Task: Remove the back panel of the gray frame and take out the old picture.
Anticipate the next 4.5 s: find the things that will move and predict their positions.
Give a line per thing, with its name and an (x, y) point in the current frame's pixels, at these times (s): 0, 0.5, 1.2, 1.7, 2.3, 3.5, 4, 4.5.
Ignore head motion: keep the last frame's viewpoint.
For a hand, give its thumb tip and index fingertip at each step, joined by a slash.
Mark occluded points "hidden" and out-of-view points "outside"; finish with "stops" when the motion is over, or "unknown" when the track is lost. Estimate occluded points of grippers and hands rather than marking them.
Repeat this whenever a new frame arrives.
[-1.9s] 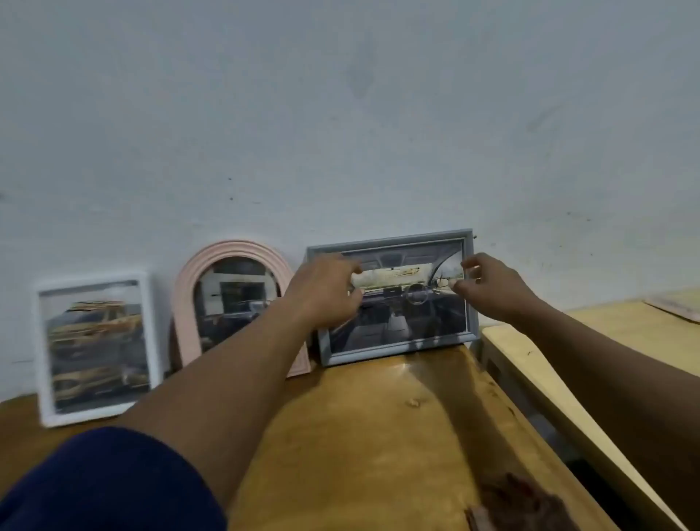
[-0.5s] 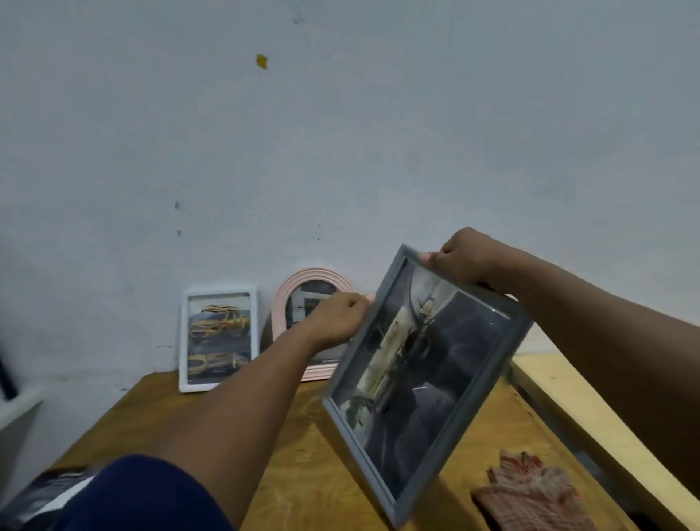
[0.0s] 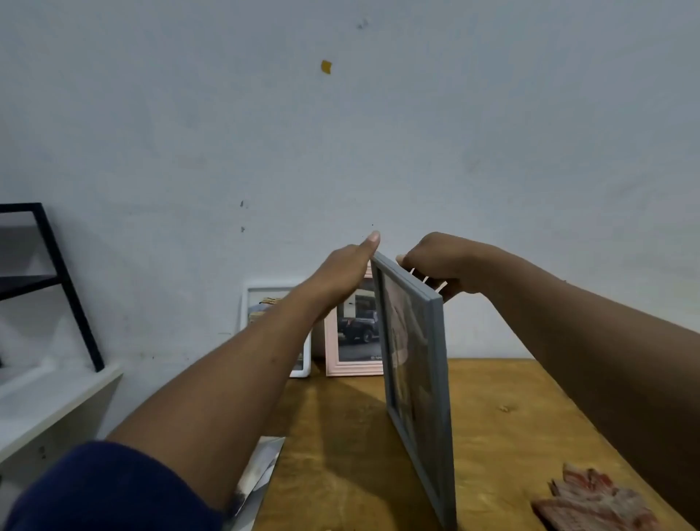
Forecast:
gray picture frame: (413, 378) (372, 458) (406, 471) stops
brown cardboard back panel: hidden (375, 438) (407, 465) (414, 474) (421, 462) (436, 426) (408, 468) outside
purple car advert with car interior photo on reverse: (410, 378) (375, 436) (327, 518) (412, 480) stops
left hand: (377, 232)/(371, 247) (304, 340)/(305, 333) (331, 417)/(321, 406) (318, 447)/(315, 425) (321, 447)/(316, 425) (308, 369)/(321, 386) (300, 429)/(314, 420) (323, 529)/(296, 527)
right hand: (401, 260)/(405, 282) (406, 388)/(413, 388) (408, 425)/(411, 408) (322, 507)/(345, 469) (328, 465)/(343, 470) (354, 420)/(354, 418) (467, 442)/(491, 417) outside

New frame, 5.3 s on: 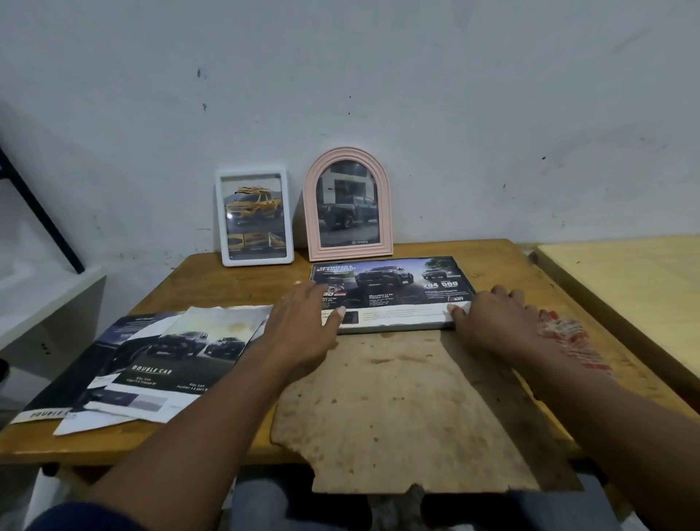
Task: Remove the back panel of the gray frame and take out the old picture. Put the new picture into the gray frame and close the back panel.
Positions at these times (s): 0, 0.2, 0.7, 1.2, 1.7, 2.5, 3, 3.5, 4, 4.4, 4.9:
purple car advert with car interior photo on reverse: (392, 291) (392, 291) (354, 275) (479, 240) (516, 273) (507, 281) (522, 278) stops
Hilux Travo truck picture: (93, 361) (93, 361) (93, 361) (93, 361) (93, 361) (93, 361) (93, 361) (93, 361) (141, 374) (232, 303) (356, 283)
left hand: (342, 305)/(326, 280) (343, 302)/(325, 279) (322, 305)/(305, 283) (391, 270)/(376, 246) (482, 295)/(464, 294) (469, 285)/(453, 283) (299, 283)/(288, 273) (178, 342)/(166, 327) (192, 340)/(170, 325) (211, 329)/(181, 317) (246, 298)/(220, 284)
right hand: (450, 305)/(475, 305) (430, 302)/(461, 304) (406, 290)/(408, 264) (566, 225)/(563, 207) (563, 293)/(575, 268) (515, 290)/(508, 274) (340, 280)/(335, 268) (225, 333)/(246, 314) (216, 332)/(231, 310) (241, 261)/(241, 239) (403, 248)/(411, 232)

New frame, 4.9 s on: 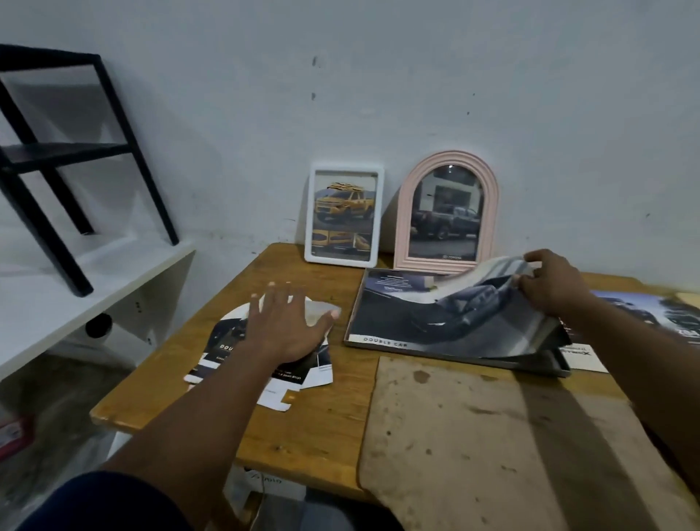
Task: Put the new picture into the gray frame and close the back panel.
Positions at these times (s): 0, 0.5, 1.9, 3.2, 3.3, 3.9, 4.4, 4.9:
brown cardboard back panel: (514, 449) (514, 449) (514, 449) (494, 378) (486, 365) (463, 332) (454, 315) (456, 308)
Hilux Travo truck picture: (454, 312) (455, 315) (454, 318) hidden hidden (454, 265) (454, 265) hidden
left hand: (334, 309)/(306, 286) (382, 315)/(368, 293) (413, 299)/(401, 273) (404, 305)/(391, 274) (400, 302)/(389, 275) (388, 301)/(375, 283) (393, 301)/(372, 287) (391, 292)/(375, 281)
right hand: (515, 279)/(525, 261) (491, 296)/(498, 283) (503, 306)/(507, 294) (552, 300)/(572, 302) (539, 289)/(555, 290) (491, 285)/(506, 283) (477, 313)/(497, 310) (488, 319)/(506, 311)

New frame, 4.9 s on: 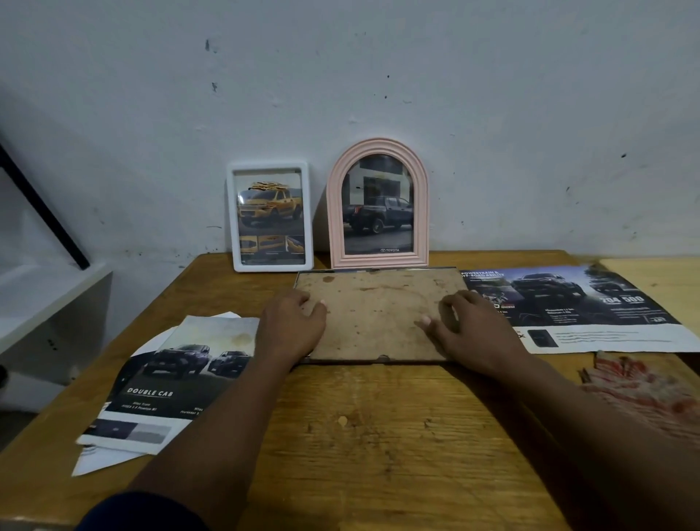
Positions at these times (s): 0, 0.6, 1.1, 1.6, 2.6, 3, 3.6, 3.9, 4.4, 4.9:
gray picture frame: (383, 317) (383, 317) (383, 317) (383, 317) (383, 317) (383, 317) (383, 317) (383, 317) (386, 330) (495, 271)
brown cardboard back panel: (383, 314) (377, 315) (377, 314) (382, 319) (382, 319) (382, 319) (382, 319) (382, 319) (386, 328) (510, 259)
left hand: (323, 299)/(307, 289) (347, 318)/(313, 291) (343, 314)/(315, 291) (360, 335)/(327, 296) (360, 296)/(335, 279) (369, 311)/(349, 286) (368, 312)/(347, 282) (358, 301)/(333, 279) (341, 308)/(314, 293) (417, 276)/(394, 276)
right hand: (423, 317)/(443, 303) (415, 336)/(438, 322) (414, 346)/(430, 311) (415, 343)/(426, 320) (405, 315)/(420, 293) (406, 307)/(430, 298) (408, 310)/(415, 294) (415, 296)/(422, 274) (463, 300)/(472, 316) (544, 167)/(539, 181)

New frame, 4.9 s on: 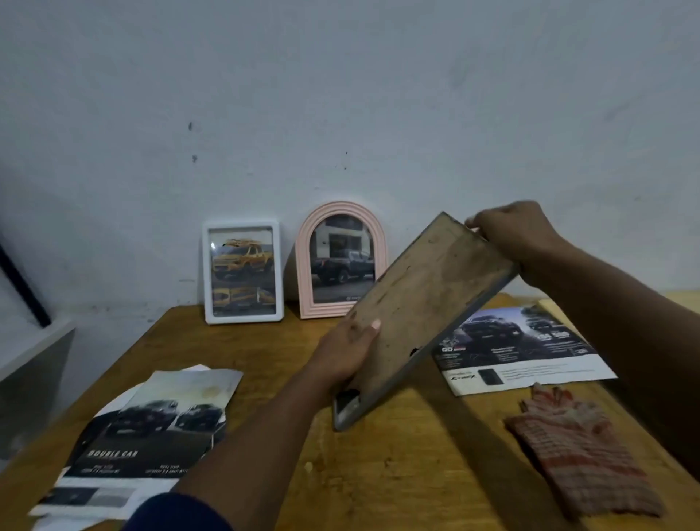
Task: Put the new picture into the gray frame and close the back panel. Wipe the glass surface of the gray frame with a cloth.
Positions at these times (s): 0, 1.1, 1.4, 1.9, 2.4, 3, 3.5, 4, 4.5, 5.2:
gray picture frame: (421, 312) (329, 352) (344, 362) (375, 383) (382, 384) stops
Hilux Travo truck picture: hidden (330, 343) (345, 353) (375, 377) (382, 382) stops
red checkered cloth: (580, 451) (580, 451) (580, 451) (580, 451) (596, 465) (585, 445) (348, 344) (331, 359) (344, 359) (435, 353)
left hand: (378, 315)/(361, 316) (238, 334)/(244, 334) (254, 367)/(258, 361) (318, 381)/(290, 367) (417, 404)/(383, 356) (418, 375)/(390, 335) (310, 356)/(297, 335) (310, 362)/(297, 339) (317, 364)/(298, 339) (322, 365)/(300, 340)
right hand: (472, 223)/(471, 234) (390, 352)/(407, 342) (420, 344)/(430, 328) (434, 390)/(445, 365) (488, 386)/(497, 363) (548, 368)/(534, 372) (334, 313)/(337, 313) (315, 367)/(304, 345) (332, 360)/(317, 341) (391, 359)/(413, 325)

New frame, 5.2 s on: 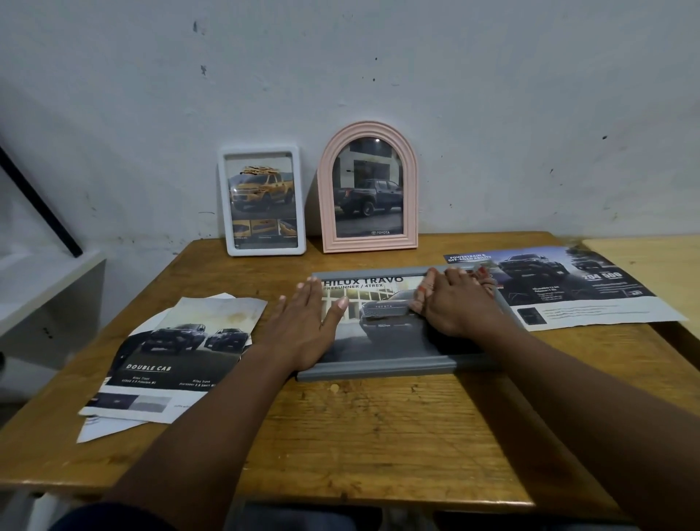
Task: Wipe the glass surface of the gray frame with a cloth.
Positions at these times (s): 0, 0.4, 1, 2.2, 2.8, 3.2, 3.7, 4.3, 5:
red checkered cloth: (465, 290) (417, 308) (386, 316) (449, 343) (547, 286) (484, 284) (520, 351) (486, 365) (370, 364)
left hand: (342, 302)/(319, 278) (333, 287)/(320, 278) (334, 292)/(315, 277) (335, 294)/(317, 278) (355, 283)/(331, 265) (443, 314)/(420, 282) (443, 317)/(419, 285) (468, 304)/(446, 275) (363, 352)/(368, 320)
right hand: (414, 299)/(437, 266) (370, 315)/(398, 280) (380, 333)/(355, 305) (452, 355)/(423, 340) (543, 249)/(530, 269) (467, 286)/(467, 267) (500, 353)/(487, 335) (513, 291)/(494, 275) (433, 308)/(441, 280)

